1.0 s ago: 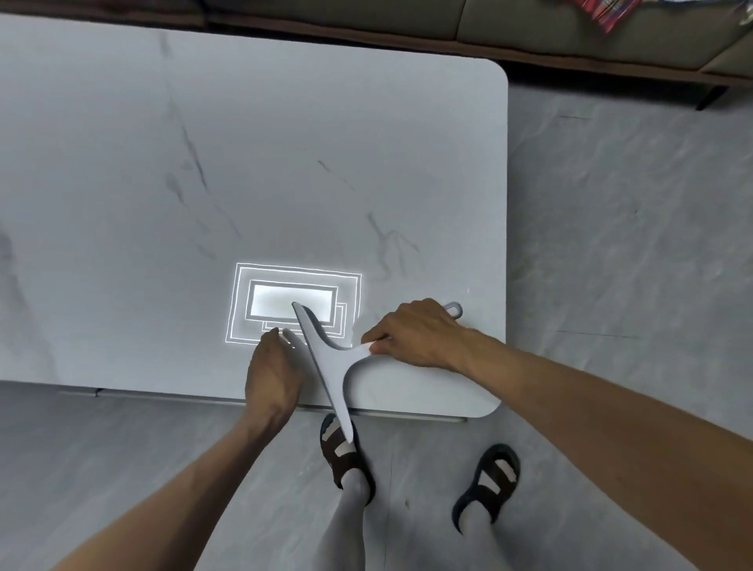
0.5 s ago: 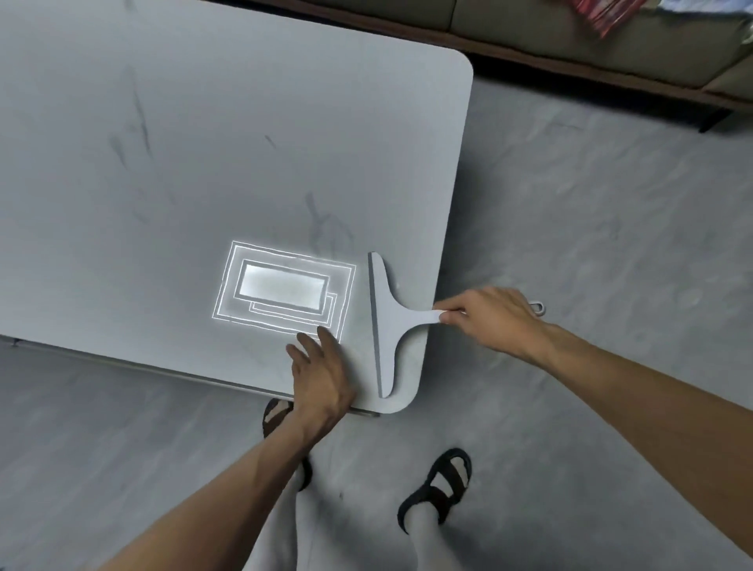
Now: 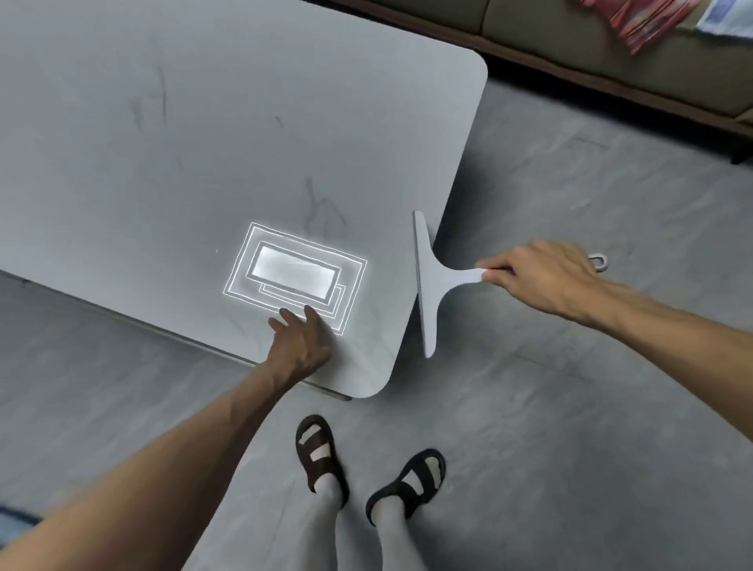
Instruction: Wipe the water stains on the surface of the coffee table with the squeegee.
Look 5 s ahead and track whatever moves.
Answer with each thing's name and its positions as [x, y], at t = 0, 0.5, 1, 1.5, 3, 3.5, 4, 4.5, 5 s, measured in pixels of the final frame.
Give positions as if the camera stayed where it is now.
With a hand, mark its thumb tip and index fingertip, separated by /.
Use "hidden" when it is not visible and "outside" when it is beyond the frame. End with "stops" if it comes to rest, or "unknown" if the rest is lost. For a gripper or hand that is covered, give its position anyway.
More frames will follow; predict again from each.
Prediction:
white squeegee: [456, 278] [215, 318] [258, 272] [463, 272] hidden [460, 208] [422, 323] [358, 356] [461, 275]
left hand: [319, 346]/[303, 308] [169, 336]/[154, 308] [199, 321]/[200, 302] [324, 332]/[304, 295] [309, 319]/[287, 284] unknown
right hand: [484, 268]/[476, 266] [226, 302]/[222, 303] [279, 264]/[280, 262] [490, 264]/[479, 259] unknown

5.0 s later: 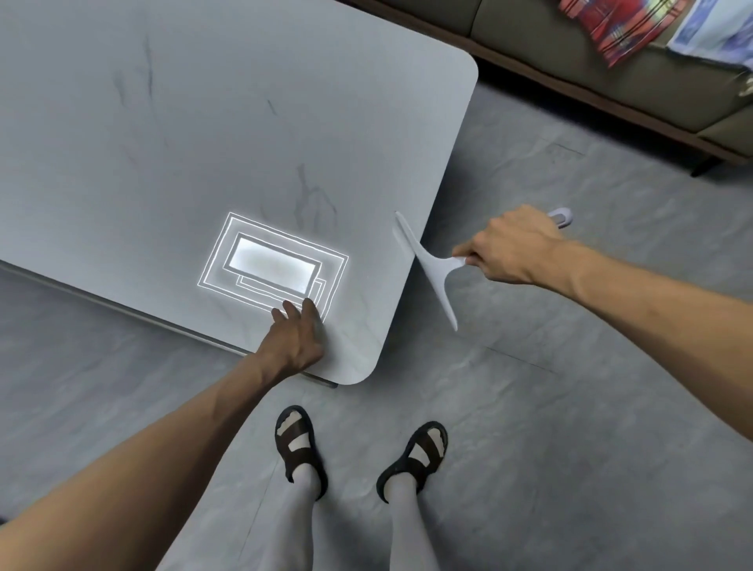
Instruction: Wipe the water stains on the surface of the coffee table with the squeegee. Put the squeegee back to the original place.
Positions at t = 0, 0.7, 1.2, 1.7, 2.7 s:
white squeegee: [451, 265] [476, 251] [128, 224] hidden hidden
left hand: [308, 343]/[305, 304] [292, 333]/[297, 314] outside unknown
right hand: [464, 253]/[457, 257] [486, 244]/[490, 251] [143, 243]/[148, 278] unknown

